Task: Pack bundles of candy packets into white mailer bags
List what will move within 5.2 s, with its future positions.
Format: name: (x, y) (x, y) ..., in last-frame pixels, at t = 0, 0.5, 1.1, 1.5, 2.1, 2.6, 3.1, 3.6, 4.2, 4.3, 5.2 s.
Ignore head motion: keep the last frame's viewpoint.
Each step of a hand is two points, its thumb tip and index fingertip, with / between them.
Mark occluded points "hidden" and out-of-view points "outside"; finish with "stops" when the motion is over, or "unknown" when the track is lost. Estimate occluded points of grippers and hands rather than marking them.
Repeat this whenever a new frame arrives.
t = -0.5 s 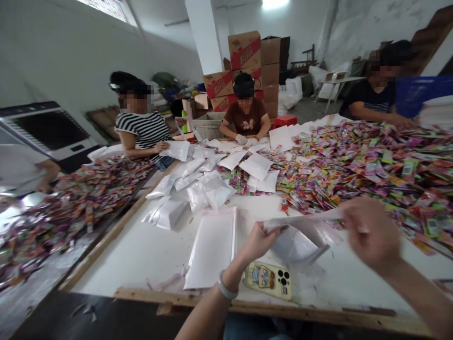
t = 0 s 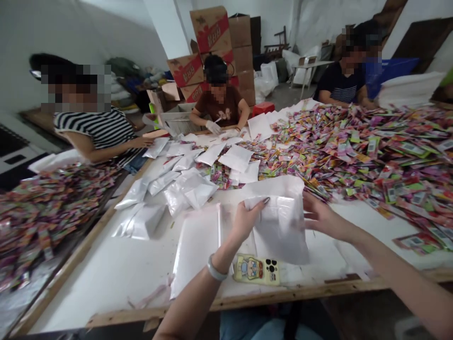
white bubble mailer bag: (277, 222) (273, 232) (277, 247) (228, 186) (210, 168) stops
bundle of colorful candy packets: hidden hidden hidden hidden (279, 209) (280, 211) (286, 219) (280, 229) hidden hidden (277, 270)
left hand: (266, 200)/(263, 199) (261, 204)/(262, 200) (255, 228)/(267, 219) (215, 193)/(223, 176) (267, 206)/(268, 197) (256, 223)/(260, 209) (290, 246)/(283, 228) (286, 227)/(281, 225) unknown
right hand: (298, 220)/(292, 193) (285, 204)/(278, 203) (292, 231)/(276, 218) (314, 214)/(309, 196) (287, 210)/(281, 201) (298, 220)/(296, 198) (301, 225)/(309, 228) (300, 215)/(296, 205) (284, 195)/(282, 189) (281, 192)/(284, 181) (303, 192)/(301, 181)

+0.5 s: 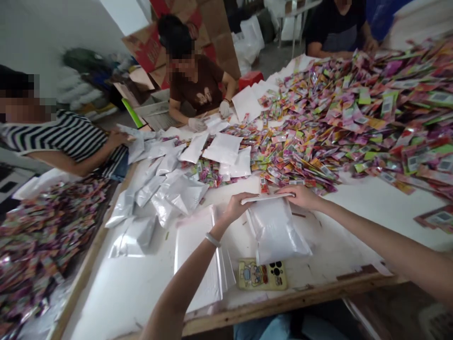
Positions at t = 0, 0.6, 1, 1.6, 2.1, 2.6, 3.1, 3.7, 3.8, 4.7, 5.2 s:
white bubble mailer bag: (275, 228) (281, 242) (216, 187) (192, 170) stops
bundle of colorful candy packets: hidden hidden hidden (277, 202) (278, 207) (286, 218) (280, 232) hidden hidden (282, 284) (277, 272)
left hand: (256, 202)/(257, 197) (254, 227)/(266, 215) (198, 202)/(205, 180) (264, 200)/(264, 190) (252, 228)/(254, 211) (293, 253)/(283, 228) (286, 231)/(281, 225) unknown
right hand: (284, 197)/(275, 196) (295, 223)/(276, 213) (318, 203)/(310, 182) (286, 203)/(278, 193) (300, 213)/(295, 188) (304, 221)/(313, 222) (301, 208)/(296, 196) (281, 187)/(279, 178) (278, 181)/(280, 167) (303, 178)/(300, 165) (297, 179)/(293, 173)

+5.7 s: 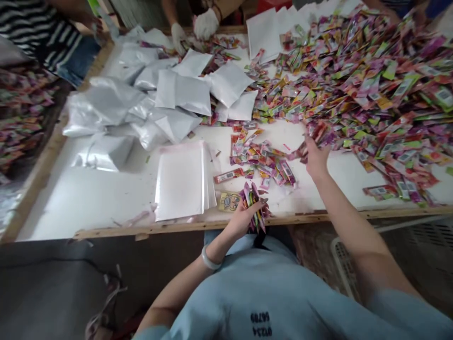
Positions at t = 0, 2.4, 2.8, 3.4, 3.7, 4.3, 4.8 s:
bundle of colorful candy packets: (253, 206) (235, 204) (234, 206) (232, 208) (232, 207) (232, 207) (235, 202)
left hand: (267, 199)/(264, 200) (245, 203)/(243, 202) unknown
right hand: (298, 140)/(302, 145) (252, 191)/(253, 180) (277, 149)/(270, 146) (260, 157)/(262, 152) (267, 141)/(267, 138) (262, 146)/(269, 141) (237, 213)/(235, 195)

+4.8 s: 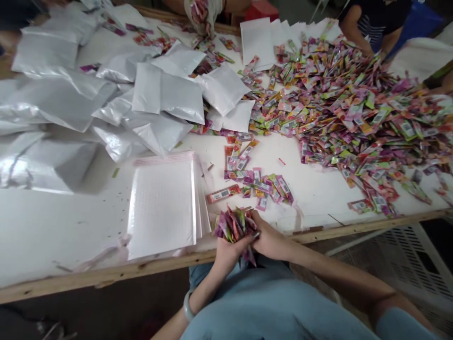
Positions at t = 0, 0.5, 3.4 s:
bundle of colorful candy packets: (237, 231) hidden (270, 253)
right hand: (240, 246)/(236, 223) (273, 195)/(282, 180) (266, 266)/(268, 264)

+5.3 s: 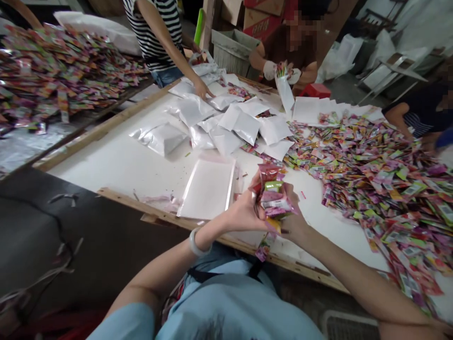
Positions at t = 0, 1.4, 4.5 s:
bundle of colorful candy packets: (273, 195) (250, 185) hidden
right hand: (254, 213)/(262, 190) (269, 207)/(261, 209) (305, 208)/(306, 210)

